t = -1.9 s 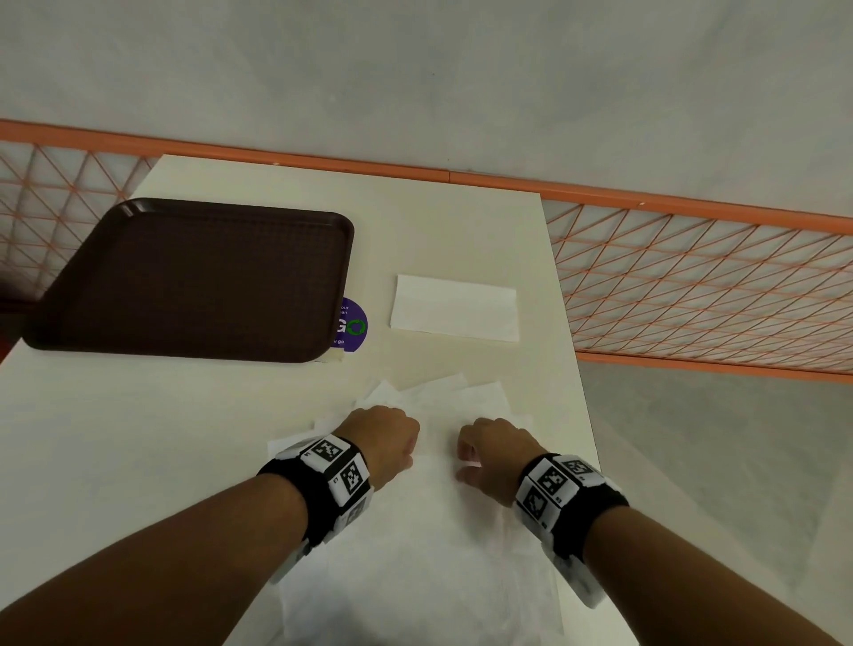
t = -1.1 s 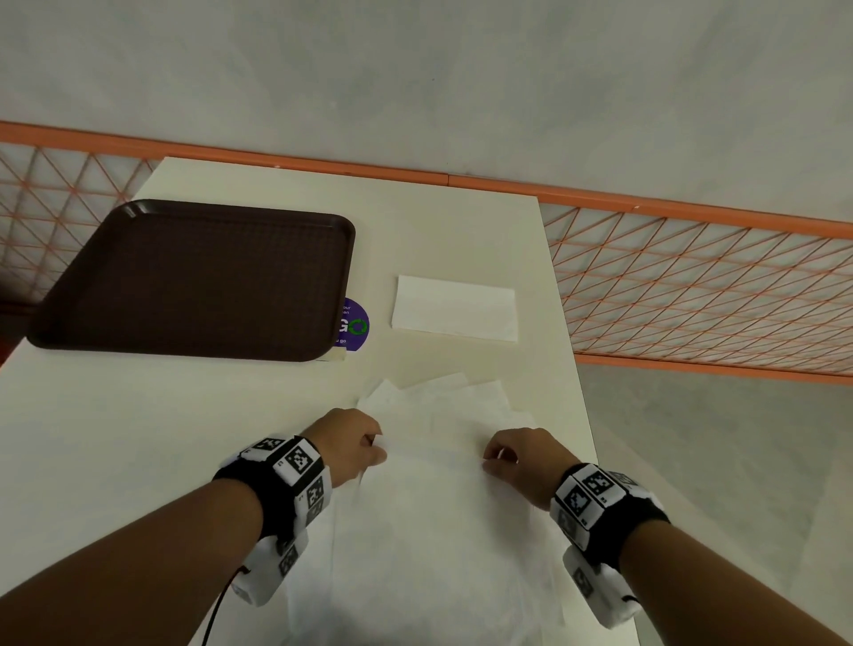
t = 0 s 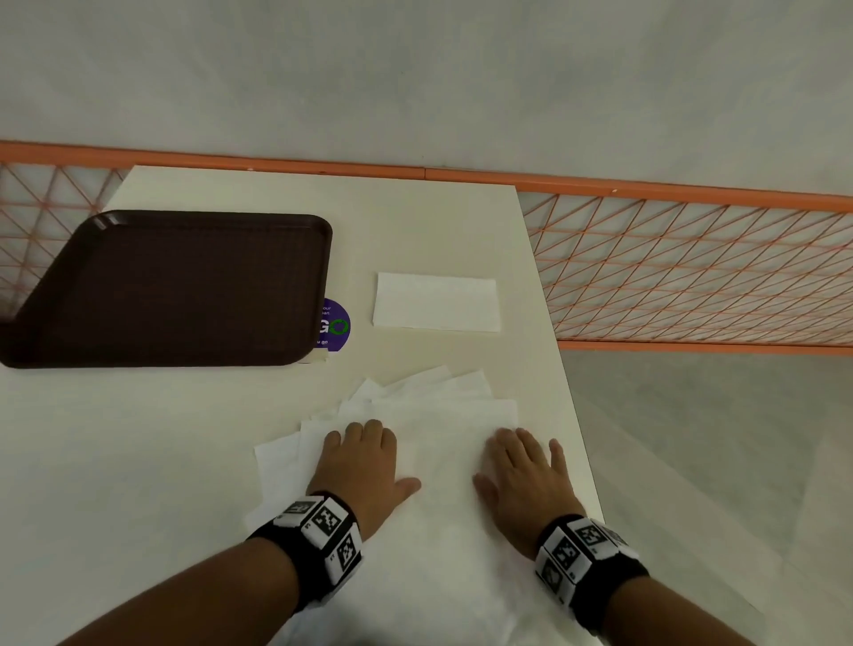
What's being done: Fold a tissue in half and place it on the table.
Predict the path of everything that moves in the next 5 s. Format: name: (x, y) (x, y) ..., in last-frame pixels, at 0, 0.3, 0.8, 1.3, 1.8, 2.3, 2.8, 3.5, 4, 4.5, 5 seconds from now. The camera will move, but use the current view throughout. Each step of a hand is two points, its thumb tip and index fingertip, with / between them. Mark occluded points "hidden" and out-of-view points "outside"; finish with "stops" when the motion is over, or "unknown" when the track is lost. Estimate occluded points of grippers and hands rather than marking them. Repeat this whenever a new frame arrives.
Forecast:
white paper tissue: (440, 453) (440, 451) (442, 455) (444, 350) (441, 300) stops
white paper tissue: hidden hidden hidden hidden (403, 464) (403, 464) (403, 464) (412, 509) (417, 493) (421, 460) (412, 464)
left hand: (420, 476)/(385, 433) (410, 469)/(384, 438) (406, 442)/(402, 439) (397, 327)/(401, 329) (389, 278)/(377, 289) (388, 277)/(360, 292) (394, 288)/(365, 303) (397, 457)/(394, 424) (383, 448)/(377, 440) (379, 400)/(381, 392) (387, 441)/(376, 435)
right hand: (481, 476)/(496, 471) (472, 466)/(486, 440) (493, 446)/(505, 445) (490, 338)/(486, 345) (485, 289)/(492, 295) (486, 285)/(501, 294) (492, 295)/(509, 303) (433, 460)/(433, 417) (440, 433)/(448, 428) (463, 409)/(459, 409) (429, 529)/(434, 486)

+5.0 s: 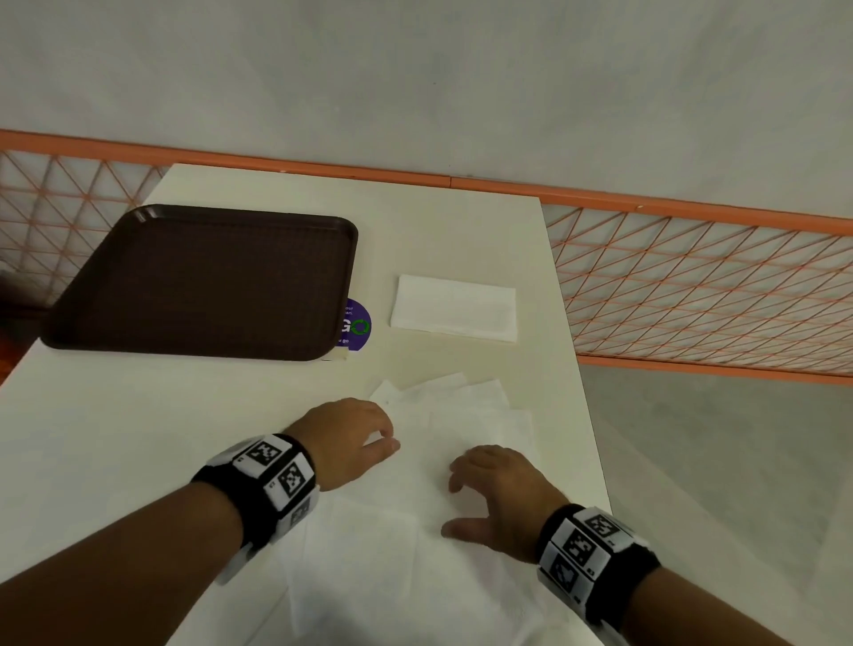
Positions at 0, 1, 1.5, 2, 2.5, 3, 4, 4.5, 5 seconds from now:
white paper tissue: (426, 466) (440, 460) (443, 462) (448, 466) (460, 448) (465, 371) (457, 304) stops
left hand: (404, 441)/(392, 434) (418, 466)/(407, 424) (423, 453)/(420, 419) (424, 458)/(443, 422) (427, 428)/(423, 423) (416, 348)/(418, 354) (413, 277)/(399, 288) (418, 288)/(391, 298) (419, 290)/(392, 289)
right hand: (442, 530)/(448, 489) (470, 478)/(475, 464) (471, 471)/(473, 460) (465, 469)/(471, 454) (488, 417)/(496, 421) (513, 344)/(509, 341) (502, 302)/(512, 310) (499, 305)/(514, 314) (510, 313)/(523, 317)

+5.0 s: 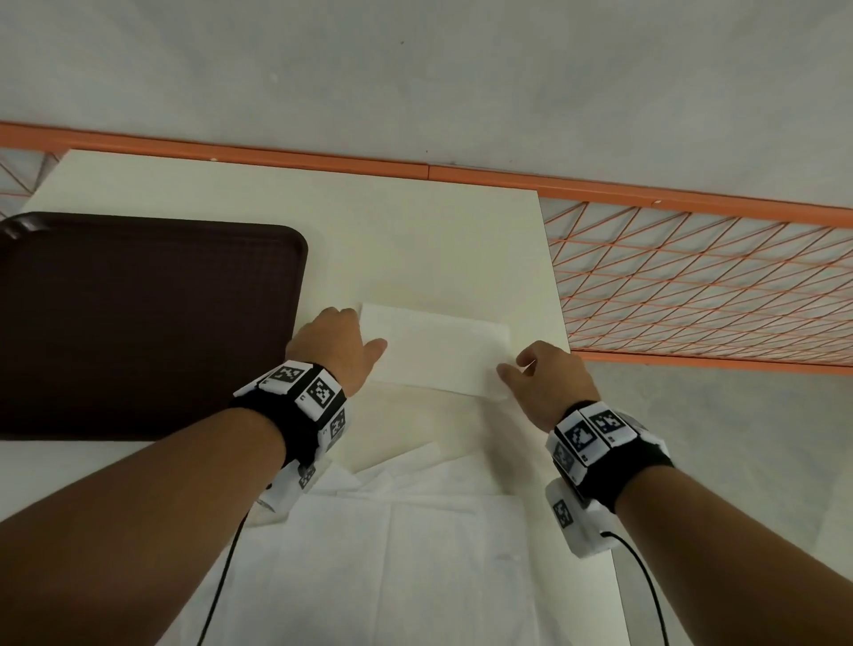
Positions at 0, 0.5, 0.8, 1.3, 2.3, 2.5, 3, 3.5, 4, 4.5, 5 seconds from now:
white paper tissue: (384, 570) (391, 575) (394, 572) (396, 565) (418, 487) (407, 489) (409, 519) (399, 516) (393, 509) (399, 517) (412, 516)
left hand: (382, 335)/(349, 331) (373, 548)/(361, 542) (361, 589)/(359, 568) (378, 550)/(387, 512) (353, 478)/(357, 475) (325, 501)/(320, 507) (288, 539)/(316, 528) (323, 537)/(319, 512) (333, 533)/(343, 512) (322, 532)/(317, 543) (344, 533)/(341, 502)
right hand: (501, 363)/(517, 363) (418, 557)/(428, 494) (422, 554)/(431, 506) (405, 561)/(394, 550) (463, 558)/(471, 536) (481, 529)/(492, 547) (459, 564)/(418, 554) (414, 605)/(421, 569) (400, 550)/(404, 534) (442, 553)/(449, 564) (461, 550)/(463, 498)

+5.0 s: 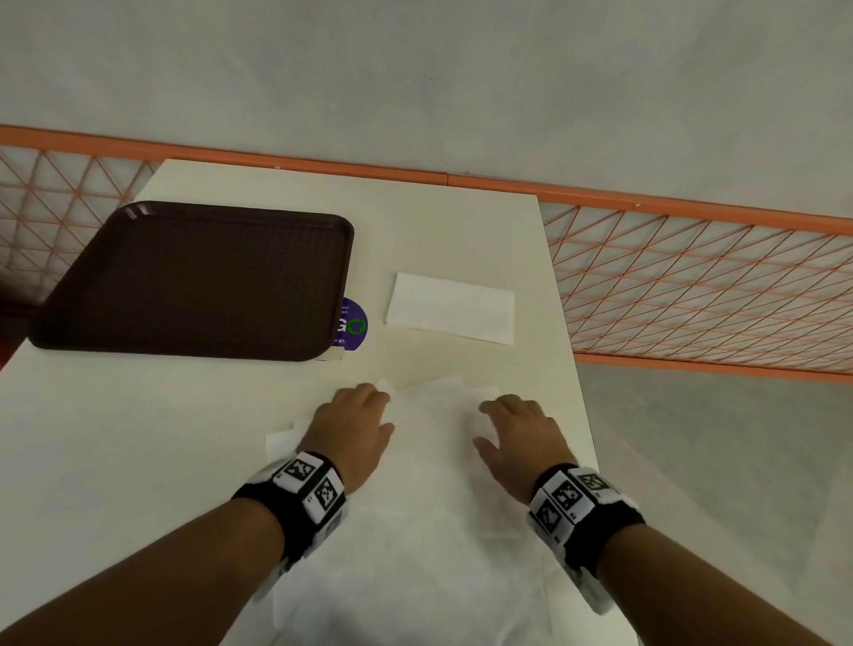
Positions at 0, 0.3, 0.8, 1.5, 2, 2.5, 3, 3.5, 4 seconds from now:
white paper tissue: (432, 458) (428, 460) (441, 460) (445, 470) (438, 460) (452, 421) (452, 369) (459, 298) (456, 308)
left hand: (391, 417)/(386, 403) (418, 469)/(416, 426) (413, 462)/(402, 426) (415, 459)/(414, 442) (407, 444)/(402, 434) (400, 410)/(398, 404) (404, 327)/(393, 334) (414, 271)/(401, 285) (409, 271)/(383, 285)
right hand: (478, 431)/(480, 401) (454, 484)/(448, 441) (471, 463)/(480, 436) (480, 459)/(486, 441) (488, 444)/(489, 443) (504, 386)/(503, 388) (511, 356)/(519, 368) (507, 289)/(519, 298) (506, 286)/(521, 316)

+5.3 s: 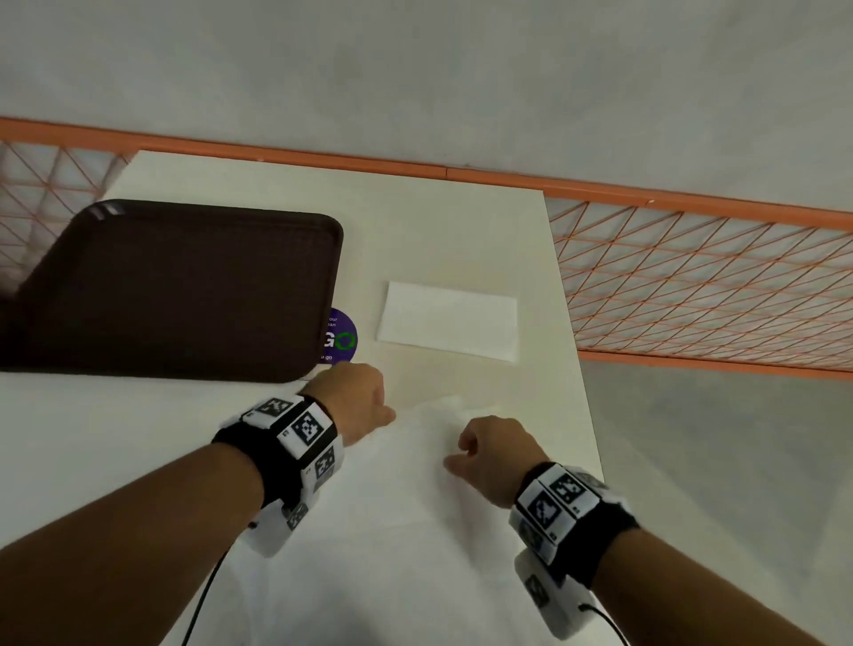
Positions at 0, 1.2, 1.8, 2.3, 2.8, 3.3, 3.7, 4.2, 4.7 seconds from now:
white paper tissue: (380, 486) (382, 510) (402, 499) (397, 524) (396, 534) (416, 475) (427, 441) (456, 337) (453, 319)
left hand: (392, 410)/(377, 410) (343, 439)/(343, 434) (387, 465)/(347, 486) (369, 515)/(372, 475) (374, 501)/(372, 488) (363, 430)/(353, 441) (361, 391)/(338, 416) (395, 302)/(383, 323) (400, 287)/(388, 303)
right hand: (445, 456)/(461, 447) (442, 477)/(442, 472) (449, 537)/(442, 528) (411, 524)/(417, 477) (423, 510)/(427, 502) (476, 454)/(482, 460) (488, 435)/(492, 442) (516, 327)/(519, 331) (505, 308)/(515, 312)

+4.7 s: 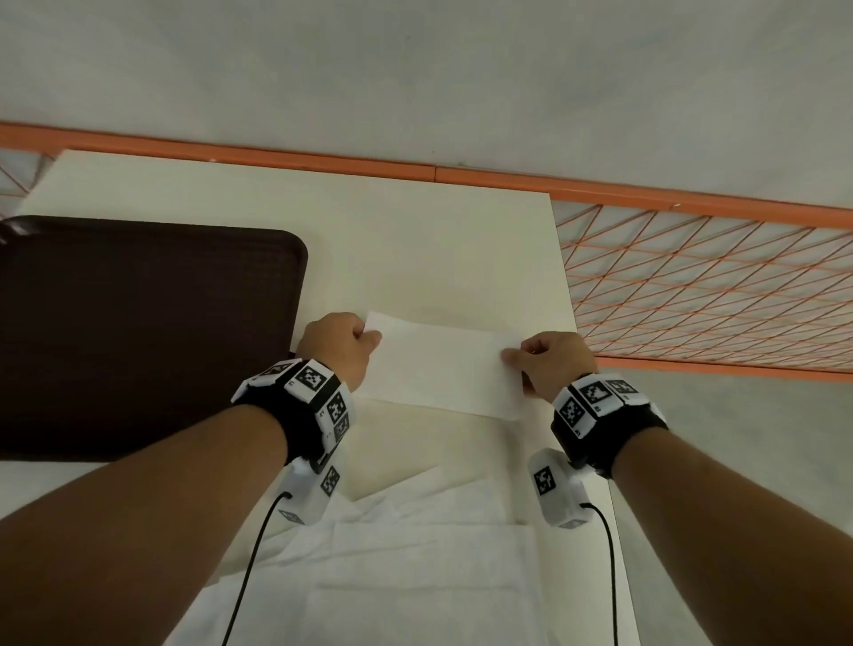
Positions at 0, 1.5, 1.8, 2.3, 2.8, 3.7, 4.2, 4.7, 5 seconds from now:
white paper tissue: (413, 613) (413, 613) (377, 630) outside (385, 599) (400, 617) (409, 609) (423, 599) (419, 614)
left hand: (373, 328)/(358, 350) (349, 474)/(337, 480) (332, 548)/(324, 548) (342, 639)/(345, 601) (303, 563)/(311, 551) (333, 602)/(330, 579) (370, 630)/(382, 547) (351, 606)/(355, 598) (343, 604)/(334, 596)
right hand: (503, 351)/(517, 358) (408, 607)/(416, 558) (390, 644)/(399, 585) (389, 635)/(391, 616) (456, 626)/(453, 620) outside (442, 634)/(438, 587) (476, 593)/(481, 605) (470, 607)/(472, 614)

